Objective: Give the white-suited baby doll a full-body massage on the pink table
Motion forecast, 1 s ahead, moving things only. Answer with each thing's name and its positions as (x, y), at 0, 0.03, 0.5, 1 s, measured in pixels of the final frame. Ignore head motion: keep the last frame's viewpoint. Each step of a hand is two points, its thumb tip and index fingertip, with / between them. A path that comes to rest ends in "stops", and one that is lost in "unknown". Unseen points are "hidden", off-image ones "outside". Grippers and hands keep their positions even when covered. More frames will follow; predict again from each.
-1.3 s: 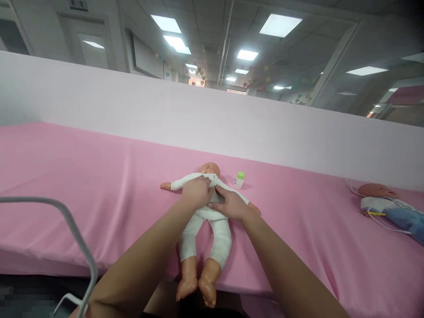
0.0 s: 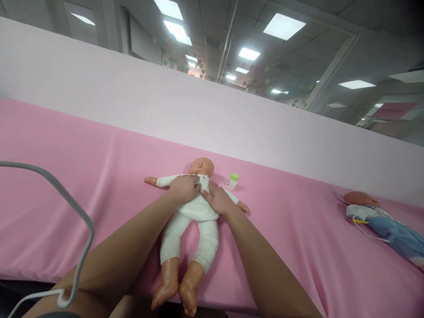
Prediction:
left hand: (200, 183)/(198, 183) (200, 184)/(198, 184) (185, 175)/(181, 183) (198, 182)/(198, 181)
right hand: (201, 188)/(205, 178) (200, 189)/(204, 179) (209, 190)/(212, 188) (208, 190)/(213, 189)

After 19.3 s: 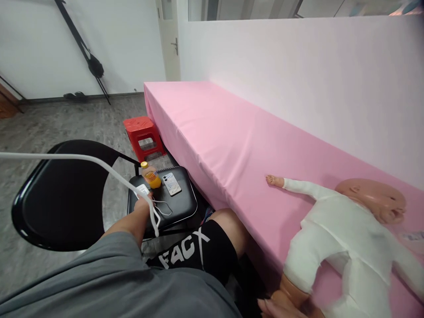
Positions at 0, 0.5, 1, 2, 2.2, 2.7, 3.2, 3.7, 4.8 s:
baby doll in white suit: (348, 237) (348, 237) (348, 237) (318, 221) (316, 222) (313, 222) stops

